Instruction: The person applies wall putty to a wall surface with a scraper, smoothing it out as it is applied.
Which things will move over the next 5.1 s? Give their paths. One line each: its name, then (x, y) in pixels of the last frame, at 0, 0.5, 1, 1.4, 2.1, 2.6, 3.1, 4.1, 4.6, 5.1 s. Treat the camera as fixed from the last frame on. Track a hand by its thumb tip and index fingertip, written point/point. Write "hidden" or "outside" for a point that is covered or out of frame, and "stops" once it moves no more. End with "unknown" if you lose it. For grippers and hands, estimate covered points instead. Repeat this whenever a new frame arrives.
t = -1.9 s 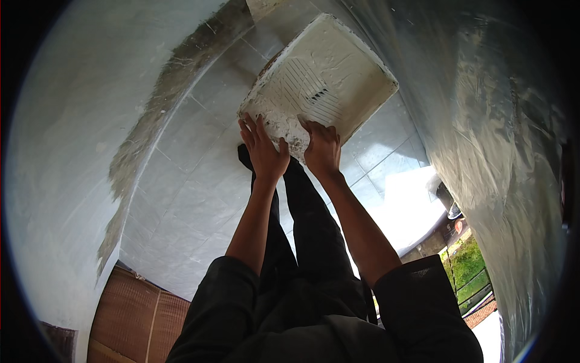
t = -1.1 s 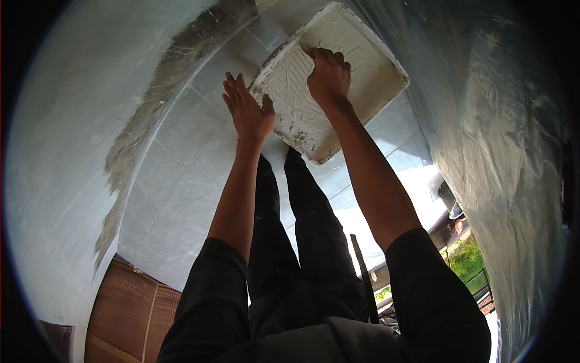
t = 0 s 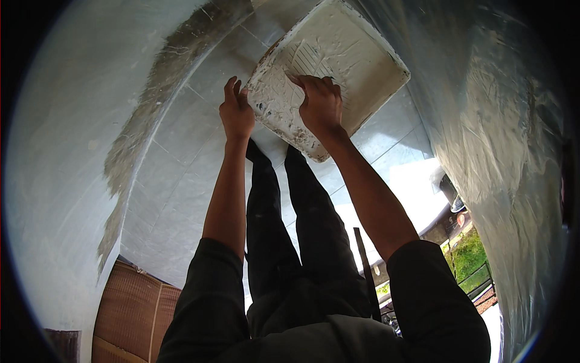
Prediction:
red putty scraper: (295, 80) (290, 99) (299, 107) (296, 74) hidden hidden hidden hidden hidden hidden
left hand: (244, 89)/(234, 76) (240, 93)/(239, 80) (238, 109)/(226, 98) (197, 114)/(174, 98) unknown
right hand: (308, 94)/(298, 79) (305, 110)/(292, 95) (313, 117)/(300, 105) (297, 83)/(290, 65) unknown

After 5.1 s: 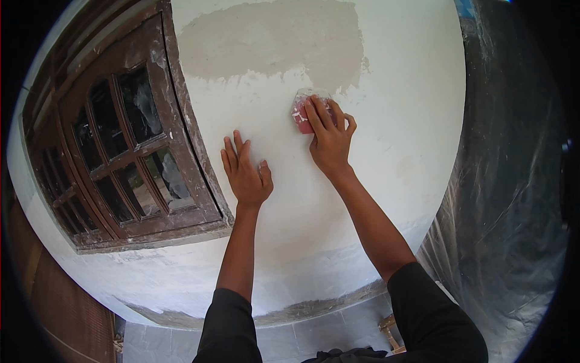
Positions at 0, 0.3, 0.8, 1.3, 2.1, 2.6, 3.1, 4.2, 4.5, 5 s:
red putty scraper: (309, 112) (308, 75) (336, 84) (316, 107) (301, 79) (346, 67) (324, 71) (295, 105) (319, 69) (350, 53)
right hand: (322, 127)/(306, 102) (321, 98)/(306, 69) (346, 107)/(337, 77) (327, 125)/(313, 97) (315, 100)/(300, 73) (350, 94)/(345, 63) (332, 95)/(323, 67) (311, 118)/(296, 93) (328, 89)/(316, 64) (354, 75)/(347, 50)

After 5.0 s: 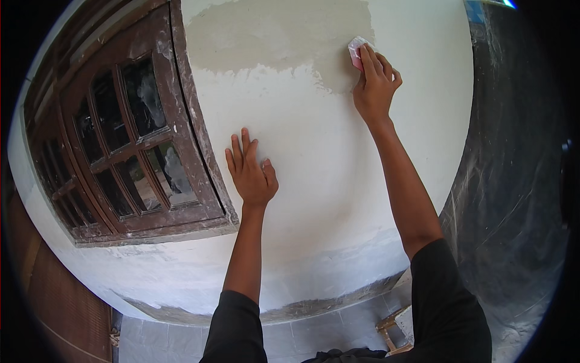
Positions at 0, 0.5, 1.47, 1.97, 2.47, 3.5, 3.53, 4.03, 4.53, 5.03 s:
red putty scraper: (359, 54) (333, 66) (308, 157) (329, 90) (346, 226) (436, 318) (434, 318) (422, 312) (413, 322) (406, 331)
right hand: (361, 76)/(356, 50) (341, 88)/(333, 63) (325, 161)/(307, 145) (338, 107)/(333, 83) (350, 235)/(346, 224) (435, 319)/(434, 318) (433, 319)/(432, 318) (423, 316)/(422, 311) (415, 330)/(414, 323) (410, 337)/(410, 329)

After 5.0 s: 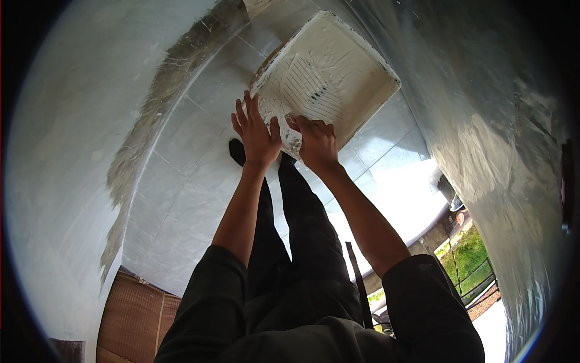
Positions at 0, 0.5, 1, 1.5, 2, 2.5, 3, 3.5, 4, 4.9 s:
red putty scraper: (294, 122) (287, 134) (302, 128) (308, 136) (293, 75) (312, 111) (325, 142) (304, 87) (303, 78) (296, 132)
left hand: (273, 120)/(254, 95) (267, 125)/(250, 95) (265, 120)/(246, 93) (264, 117)/(247, 92) stops
right hand: (307, 133)/(299, 117) (299, 142)/(288, 126) (312, 134)/(299, 126) (317, 141)/(303, 137) (310, 81)/(288, 73) (328, 118)/(307, 112) (339, 138)/(320, 137) (321, 90)/(299, 82) (319, 88)/(301, 78) (302, 147)/(298, 133)

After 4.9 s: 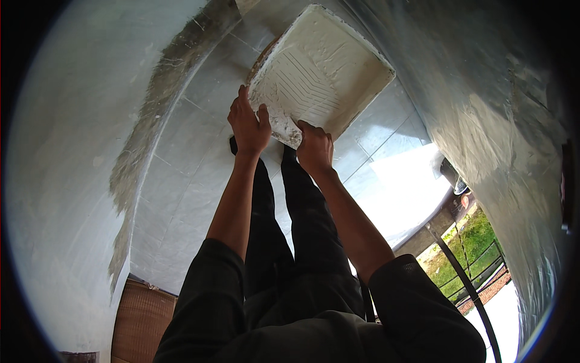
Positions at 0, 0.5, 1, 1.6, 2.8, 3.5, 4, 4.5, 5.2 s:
red putty scraper: (297, 123) (336, 114) (355, 103) outside hidden hidden hidden hidden hidden
left hand: (263, 106)/(245, 85) (262, 106)/(243, 86) (270, 104)/(241, 74) unknown
right hand: (305, 138)/(299, 123) (340, 116)/(337, 105) (364, 113)/(356, 86) unknown

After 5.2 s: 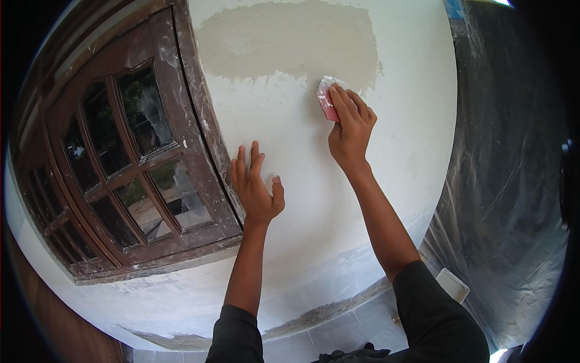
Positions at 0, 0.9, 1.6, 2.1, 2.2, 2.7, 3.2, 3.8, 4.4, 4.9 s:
red putty scraper: (330, 98) (304, 133) (331, 75) (325, 107) (289, 138) (282, 127) (276, 127) (281, 128) (325, 68) (346, 80)
right hand: (341, 116)/(331, 89) (319, 152)/(307, 123) (338, 96)/(336, 68) (333, 129)/(332, 99) (301, 157)/(290, 130) (299, 145)/(286, 118) (292, 144)/(278, 118) (292, 148)/(281, 122) (330, 87)/(330, 60) (348, 102)/(348, 74)

